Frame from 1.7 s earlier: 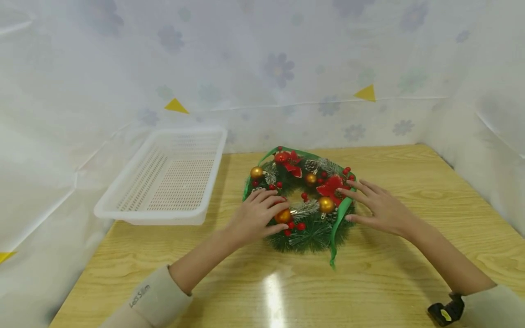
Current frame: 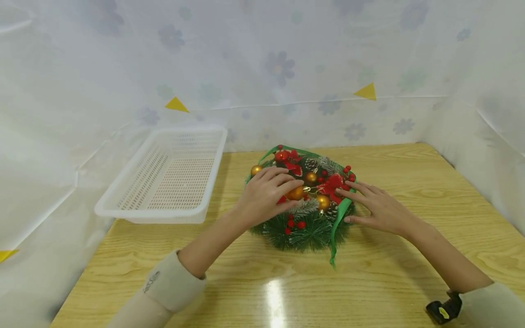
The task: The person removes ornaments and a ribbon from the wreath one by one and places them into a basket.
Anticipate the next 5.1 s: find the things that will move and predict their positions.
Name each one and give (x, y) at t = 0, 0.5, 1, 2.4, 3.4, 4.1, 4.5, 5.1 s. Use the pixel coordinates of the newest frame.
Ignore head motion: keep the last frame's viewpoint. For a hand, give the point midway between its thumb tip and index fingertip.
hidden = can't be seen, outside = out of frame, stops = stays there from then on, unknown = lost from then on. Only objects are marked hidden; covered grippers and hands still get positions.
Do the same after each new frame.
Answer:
orange-gold ball ornament: (295, 192) (267, 178) (225, 162) (186, 182) (192, 189) stops
left hand: (303, 194) (275, 179) (231, 162) (190, 184) (196, 163) (267, 167) (311, 190) (330, 206)

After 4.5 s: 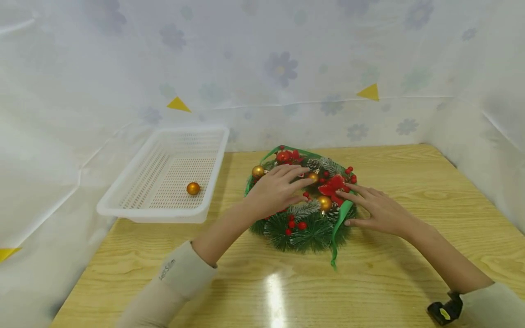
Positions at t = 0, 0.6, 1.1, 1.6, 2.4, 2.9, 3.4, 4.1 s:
gold ball ornament: (325, 203) (325, 203) (324, 206) (326, 206) (327, 198) (326, 194) (304, 177) (283, 160)
left hand: (312, 191) (331, 207) (331, 209) (330, 209) (335, 200) (331, 197) (311, 179) (287, 162)

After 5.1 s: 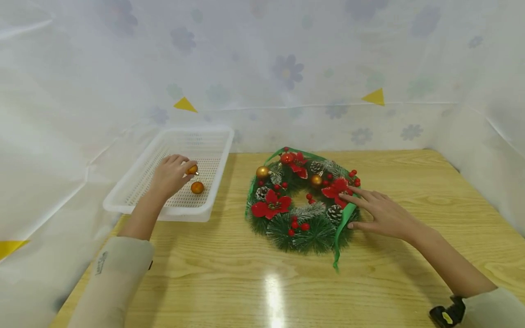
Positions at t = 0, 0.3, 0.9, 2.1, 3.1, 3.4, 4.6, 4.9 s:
gold ball ornament: (191, 169) (185, 173) hidden (175, 177) stops
gold ball ornament: (262, 173) (262, 173) (262, 173) (262, 173) (263, 173) (268, 170) (275, 165) (272, 160)
left hand: (197, 171) (189, 176) (192, 171) (264, 168) (269, 170) (273, 168) (280, 166) (274, 161)

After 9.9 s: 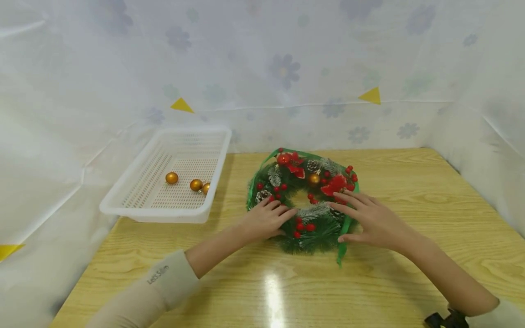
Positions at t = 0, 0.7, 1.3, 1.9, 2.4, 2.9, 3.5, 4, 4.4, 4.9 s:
red ball ornament: (283, 159) (283, 159) (283, 159) (283, 159) (283, 159) (280, 167) (278, 172) (275, 170) (277, 169) (266, 160)
left hand: (294, 223) (315, 227) (284, 213) (290, 220) (303, 217) (289, 173) (284, 172) (282, 170) (284, 167) (272, 159)
right hand: (337, 222) (344, 209) (326, 223) (336, 217) (347, 215) stops

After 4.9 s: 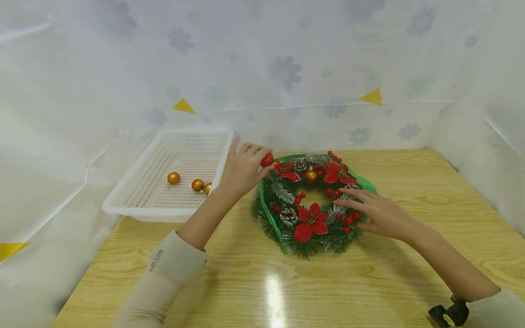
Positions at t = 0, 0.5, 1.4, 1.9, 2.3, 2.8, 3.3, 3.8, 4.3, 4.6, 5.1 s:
red ball ornament: (267, 159) (230, 154) (185, 171) (186, 181) stops
left hand: (273, 159) (234, 154) (189, 170) (190, 182) (190, 174) (215, 157) (265, 158) (304, 171) (312, 174) stops

